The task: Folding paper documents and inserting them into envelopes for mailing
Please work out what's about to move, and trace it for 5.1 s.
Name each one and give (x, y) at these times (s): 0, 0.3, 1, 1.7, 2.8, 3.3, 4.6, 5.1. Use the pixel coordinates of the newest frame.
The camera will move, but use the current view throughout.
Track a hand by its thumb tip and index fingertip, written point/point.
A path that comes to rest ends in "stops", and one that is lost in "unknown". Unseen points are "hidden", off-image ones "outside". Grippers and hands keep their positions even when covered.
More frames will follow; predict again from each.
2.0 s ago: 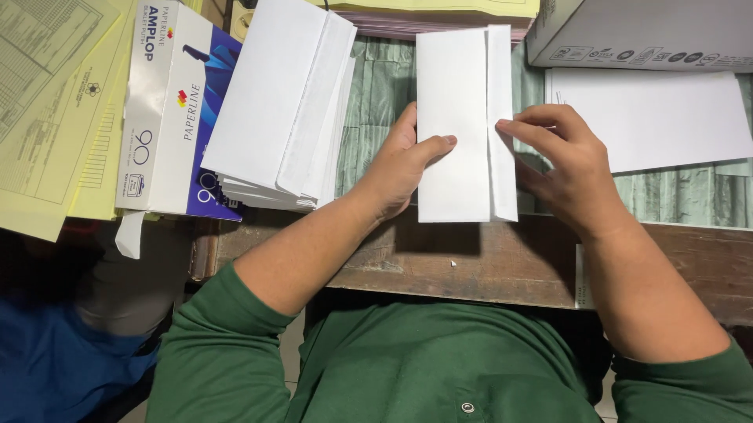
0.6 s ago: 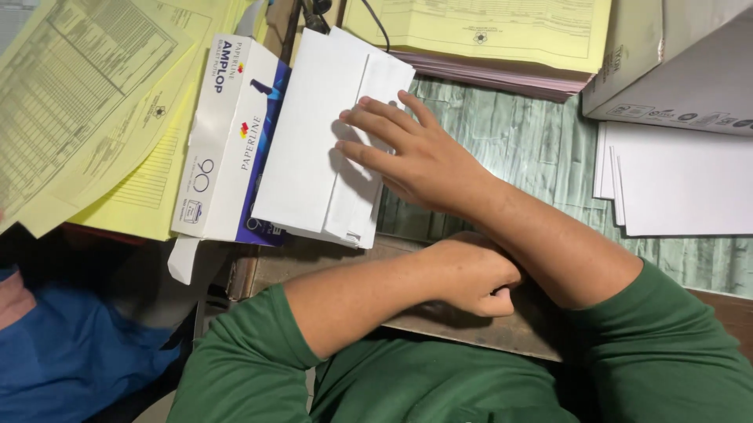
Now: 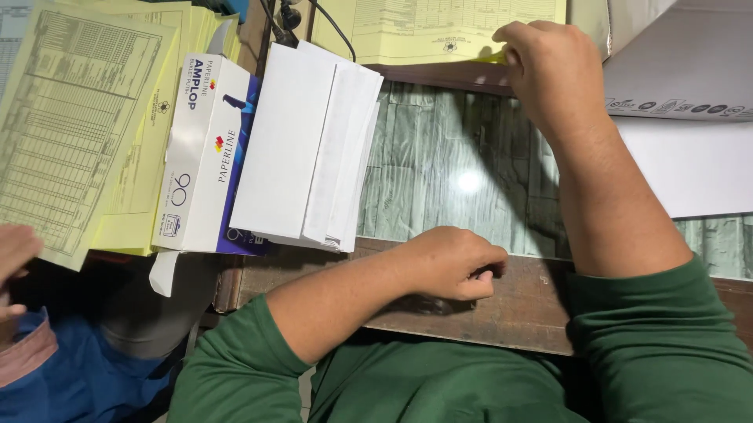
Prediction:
yellow printed form: (438, 28) (450, 18) outside (540, 172) (471, 240) (475, 230) (476, 228) (514, 149)
left hand: (484, 278)/(490, 277) (484, 278)/(494, 278) (496, 252)/(518, 237) (469, 196)/(470, 156) (490, 281)/(492, 210) (473, 281)/(505, 205) (498, 290)/(502, 196) (514, 230)/(471, 141)
right hand: (521, 52)/(502, 39) (541, 35)/(525, 24) outside (620, 202)/(647, 161) (521, 332)/(529, 271) (525, 291)/(530, 256) (537, 258)/(567, 200) (602, 178)/(608, 147)

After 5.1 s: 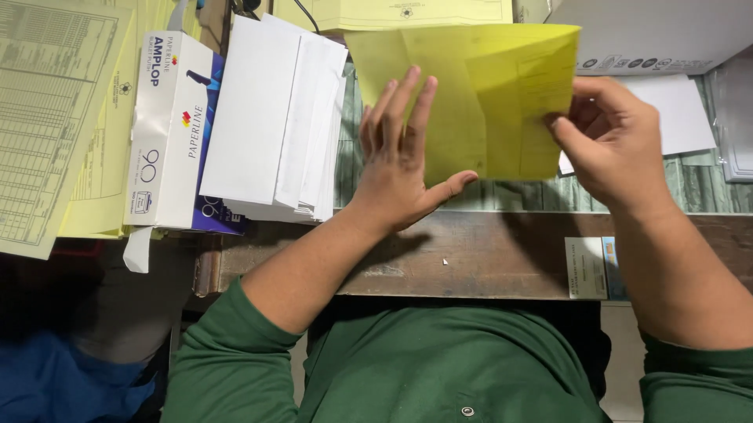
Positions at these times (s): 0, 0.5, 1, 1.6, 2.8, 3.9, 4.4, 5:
yellow printed form: (471, 103) (488, 126) (488, 171) (457, 161) (465, 157) (460, 151) (466, 152) (457, 160)
left hand: (477, 176)/(428, 88) (426, 187)/(406, 134) (438, 189)/(449, 155) (418, 179)/(433, 142) (456, 235)/(441, 127) (437, 143)/(417, 124) (452, 179)/(459, 157) (465, 223)/(445, 133)
right hand: (550, 117)/(552, 88) (555, 133)/(560, 133) (543, 157)/(533, 163) (498, 176)/(475, 162) (492, 160)/(532, 82) (494, 180)/(475, 178) (490, 183)/(481, 173) (477, 168)/(470, 138)

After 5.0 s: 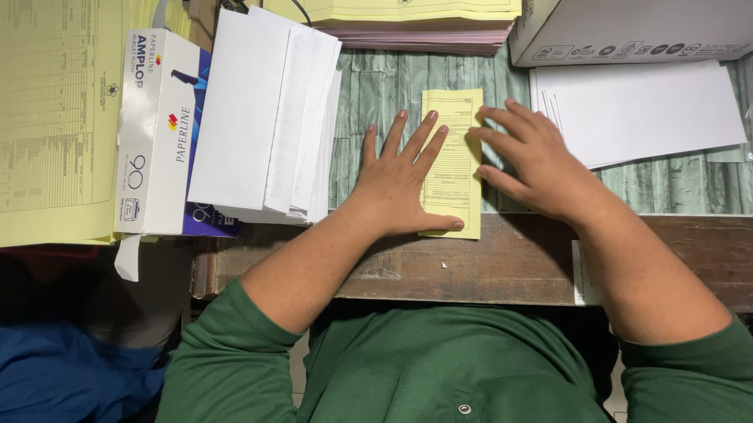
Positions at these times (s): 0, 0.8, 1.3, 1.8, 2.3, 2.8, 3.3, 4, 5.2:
yellow printed form: (452, 165) (450, 164) (442, 171) (435, 216) stops
white envelope: (649, 114) (646, 103) (657, 64) (523, 103) (537, 69) (489, 93) (434, 153) (491, 112) (441, 164)
left hand: (462, 227)/(444, 131) (463, 234)/(446, 128) (475, 186)/(459, 105) (443, 147)/(445, 110) (455, 159)/(455, 138) (432, 156)/(425, 97) (398, 137)/(433, 102) (414, 133)/(445, 153) (435, 138)/(377, 68)
right hand: (477, 169)/(471, 136) (623, 132)/(608, 116) (708, 67)/(707, 65) (537, 114)/(542, 64) (543, 96)/(566, 54) (592, 86)/(606, 34) (579, 104)/(584, 35) (546, 118)/(512, 95) (467, 165)/(451, 163)

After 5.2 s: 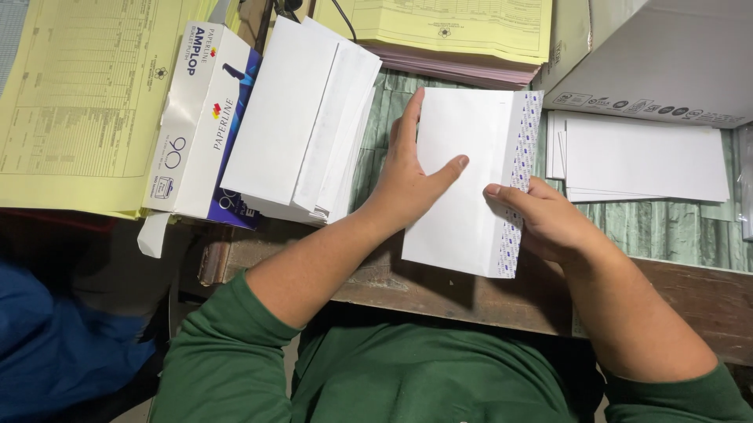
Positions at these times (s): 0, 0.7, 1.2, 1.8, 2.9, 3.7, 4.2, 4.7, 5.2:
yellow printed form: (479, 225) (479, 225) (479, 225) (524, 196) (544, 209) (605, 149) (522, 139) (535, 137) (539, 148)
white envelope: (471, 182) (496, 146) (479, 145) (452, 129) (461, 129) (458, 135) (436, 120) (441, 120) (449, 116)
left hand: (465, 159)/(419, 88) (482, 190)/(446, 96) (458, 168)/(422, 80) (445, 146)/(397, 80) (445, 149)/(398, 79) (453, 145)/(393, 85) (463, 149)/(388, 81) (467, 151)/(389, 81) (477, 163)/(397, 81)
right hand: (488, 188)/(471, 185) (498, 181)/(476, 171) (478, 173)/(476, 188) (488, 199)/(503, 162) (496, 236)/(531, 126) (580, 183)/(556, 187) (556, 191)/(515, 142) (515, 167)/(546, 120) (498, 185)/(521, 127)

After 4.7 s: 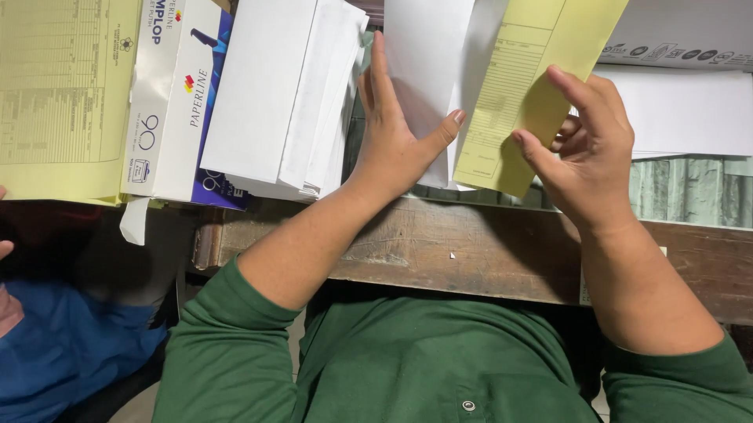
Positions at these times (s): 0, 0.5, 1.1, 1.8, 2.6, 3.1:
yellow printed form: (532, 85) (536, 100) (540, 102) (544, 100) hidden hidden
white envelope: (433, 80) (441, 75) (445, 80) (479, 97) (454, 102) (502, 119)
left hand: (463, 115)/(373, 38) (474, 127)/(381, 36) (476, 128)/(377, 35) (432, 107)/(422, 44) (440, 117)/(407, 53) (422, 106)/(459, 108)
right hand: (516, 129)/(551, 73) (499, 151)/(523, 83) (501, 152)/(523, 84) (526, 130)/(571, 52) (517, 134)/(506, 109) (497, 134)/(516, 111)

